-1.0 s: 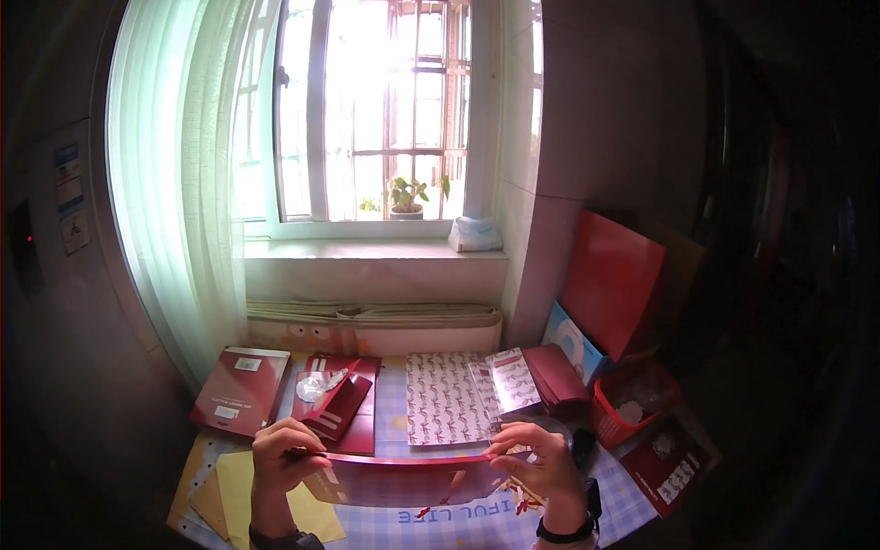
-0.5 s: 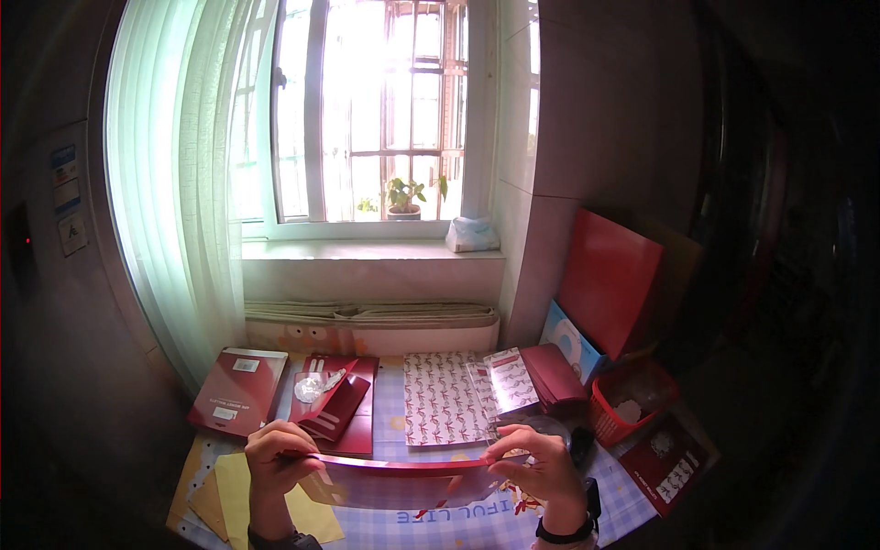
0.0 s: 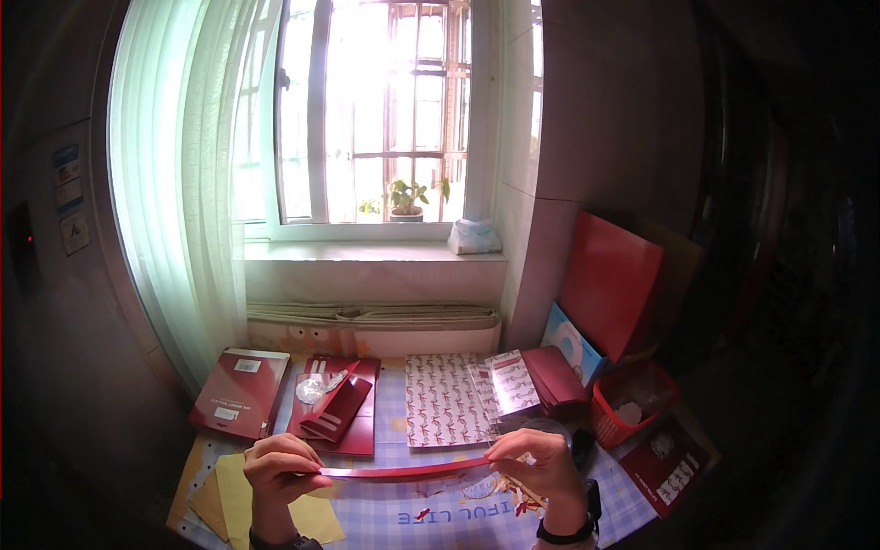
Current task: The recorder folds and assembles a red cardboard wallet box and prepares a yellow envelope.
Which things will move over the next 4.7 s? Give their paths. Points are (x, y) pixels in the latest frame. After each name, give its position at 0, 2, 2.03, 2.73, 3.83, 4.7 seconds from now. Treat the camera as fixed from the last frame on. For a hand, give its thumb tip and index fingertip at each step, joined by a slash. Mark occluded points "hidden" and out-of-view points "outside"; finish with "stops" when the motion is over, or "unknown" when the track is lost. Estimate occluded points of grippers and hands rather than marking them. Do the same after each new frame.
red cardboard money wallet box: (404, 474) (402, 405) (404, 405) (414, 446) (413, 457) (417, 453)
left hand: (337, 487)/(312, 466) (382, 460)/(386, 449) (378, 455)/(382, 443) (347, 419)/(340, 391) (349, 424)/(330, 393) (346, 427)/(340, 409)
right hand: (489, 466)/(491, 454) (392, 492)/(397, 473) (397, 488)/(402, 470) (488, 413)/(490, 395) (485, 428)/(483, 400) (489, 422)/(484, 408)

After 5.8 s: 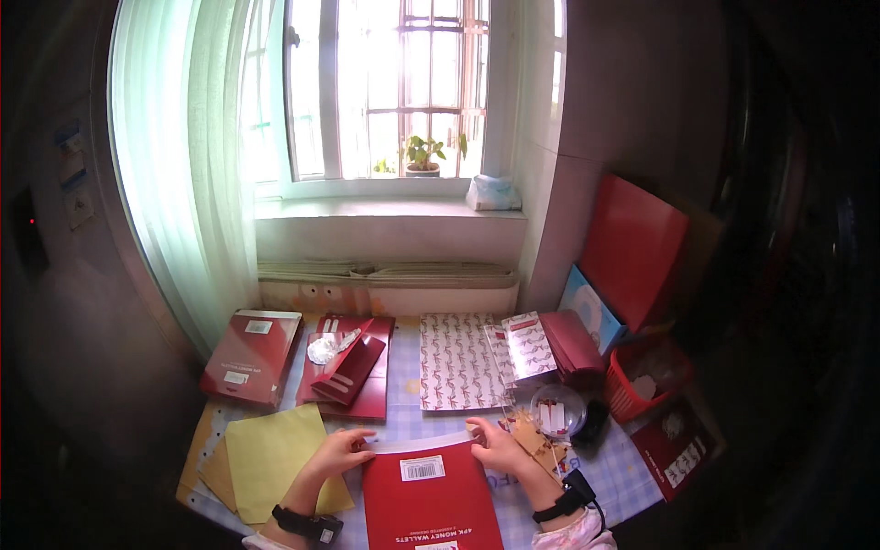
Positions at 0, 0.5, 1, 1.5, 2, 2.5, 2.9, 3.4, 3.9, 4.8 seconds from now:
red cardboard money wallet box: (429, 500) (436, 511) (436, 514) (436, 512) (436, 512) (436, 514) (438, 515) (438, 514) (442, 471) (407, 446)
left hand: (373, 455)/(372, 442) (384, 465)/(384, 455) (389, 468)/(389, 464) (387, 463)/(383, 463) (390, 467)/(389, 465) (396, 475)/(402, 465) (406, 491)/(390, 464) (410, 495)/(378, 463) (367, 437)/(357, 418) (340, 430)/(342, 417)
right hand: (469, 446)/(465, 423) (461, 456)/(455, 433) (457, 457)/(452, 454) (452, 458)/(446, 453) (447, 461)/(446, 460) (439, 471)/(430, 459) (449, 470)/(449, 451) (451, 463)/(450, 447) (488, 423)/(485, 416) (499, 416)/(482, 406)

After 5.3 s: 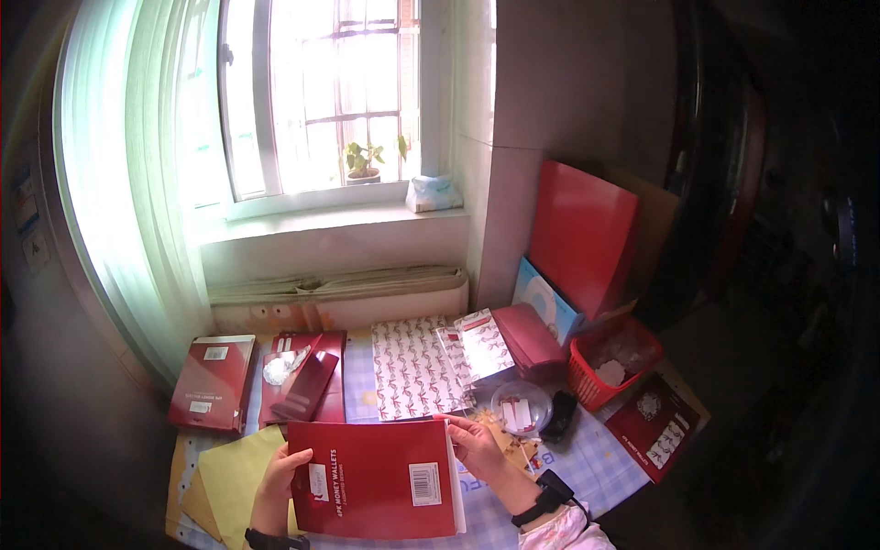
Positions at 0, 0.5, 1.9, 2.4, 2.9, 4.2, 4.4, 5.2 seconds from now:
red cardboard money wallet box: (374, 478) (373, 483) (371, 476) (365, 471) (360, 458) stops
left hand: (307, 452)/(314, 443) (306, 452)/(314, 443) (308, 448)/(315, 441) (303, 443)/(308, 434) (295, 439)/(299, 432) stops
right hand: (450, 427)/(434, 417) (451, 434)/(433, 424) (435, 438)/(432, 425) (434, 470)/(427, 431) (437, 468)/(425, 442) (435, 465)/(432, 461) stops

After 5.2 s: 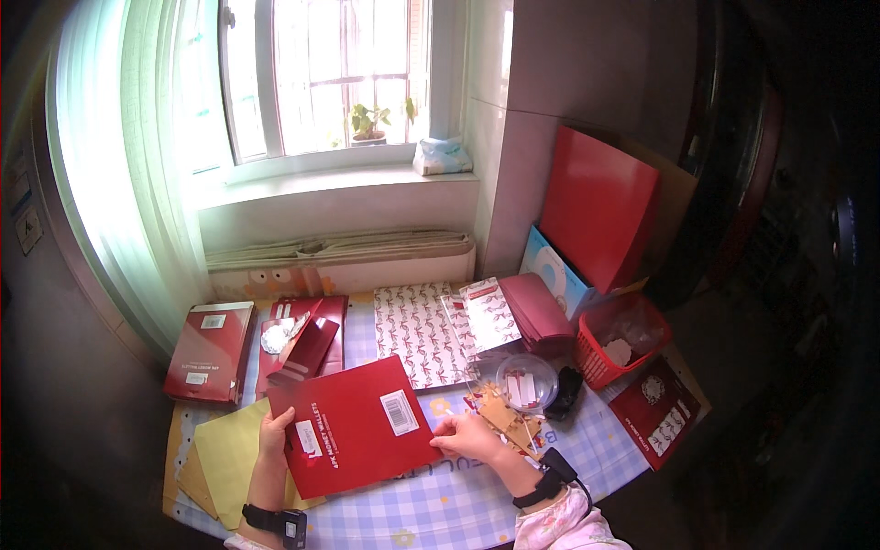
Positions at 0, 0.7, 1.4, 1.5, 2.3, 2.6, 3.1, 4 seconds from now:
red cardboard money wallet box: (355, 426) (377, 442) (379, 443) (379, 443) (373, 439) (372, 438) (371, 437) (361, 423)
left hand: (291, 408)/(295, 401) (313, 420)/(315, 410) (316, 423)/(318, 411) (317, 424)/(318, 411) (313, 419)/(314, 408) (310, 418)/(312, 406) (310, 419)/(311, 408) (294, 410)/(294, 397)
right hand: (431, 440)/(433, 435) (437, 410)/(443, 390) (438, 410)/(442, 392) (438, 410)/(441, 392) (439, 407)/(432, 388) (436, 409)/(433, 385) (432, 415)/(435, 388) (434, 413)/(422, 407)

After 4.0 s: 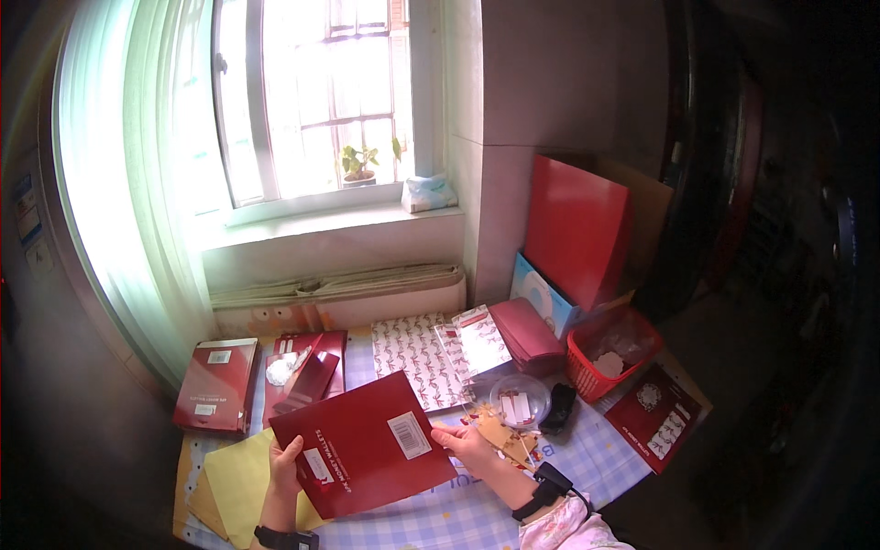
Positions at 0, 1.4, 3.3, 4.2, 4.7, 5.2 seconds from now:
red cardboard money wallet box: (363, 446) (410, 512) (395, 538) stops
yellow paper sheet: (252, 488) (252, 488) (257, 491) (263, 488) (314, 501) (324, 503)
left hand: (299, 437)/(300, 425) (385, 477)/(384, 460) (275, 440)/(273, 434) (291, 440)/(278, 422) (305, 437)/(307, 436) (309, 440)/(310, 441)
right hand: (433, 435)/(422, 430) (427, 456)/(417, 451) (373, 470)/(373, 459) (305, 431)/(299, 429) (325, 444)/(325, 429) (329, 450)/(330, 440)

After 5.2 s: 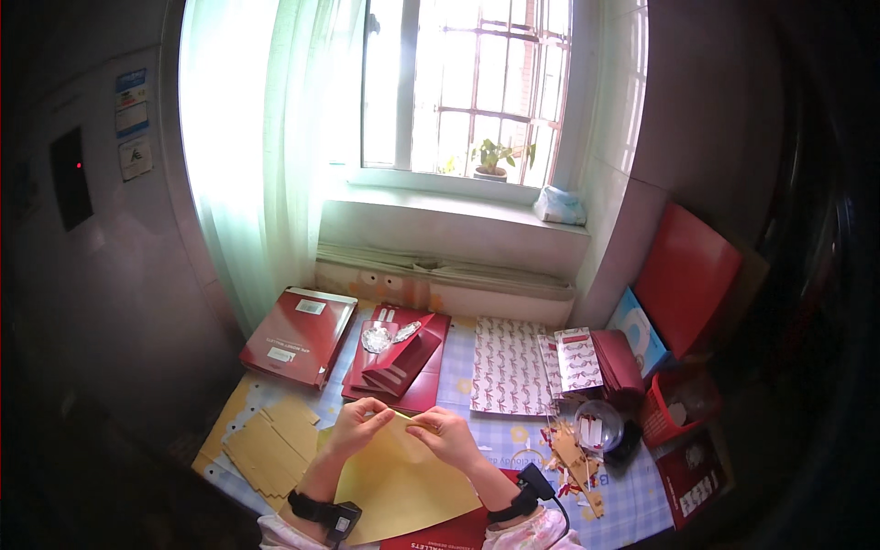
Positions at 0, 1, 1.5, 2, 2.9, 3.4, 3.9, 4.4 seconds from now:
red cardboard money wallet box: (457, 532) (457, 532) (457, 532) (457, 532) (457, 532) (462, 523) (476, 526) (471, 520)
yellow paper sheet: (397, 481) (397, 488) (395, 488) (392, 481) (305, 454) stops
left hand: (392, 414)/(390, 414) (399, 423)/(397, 421) (398, 421)/(395, 419) (385, 413)/(382, 410) (271, 403)/(263, 398) (420, 472)/(417, 457) (441, 481)/(441, 473) (452, 487)/(450, 484)
right hand: (410, 428)/(412, 419) (407, 429)/(412, 423) (409, 428)/(413, 426) (410, 429)/(410, 426) (463, 484)/(481, 449) (461, 483)/(472, 451) (469, 484)/(473, 456) (480, 484)/(477, 466)

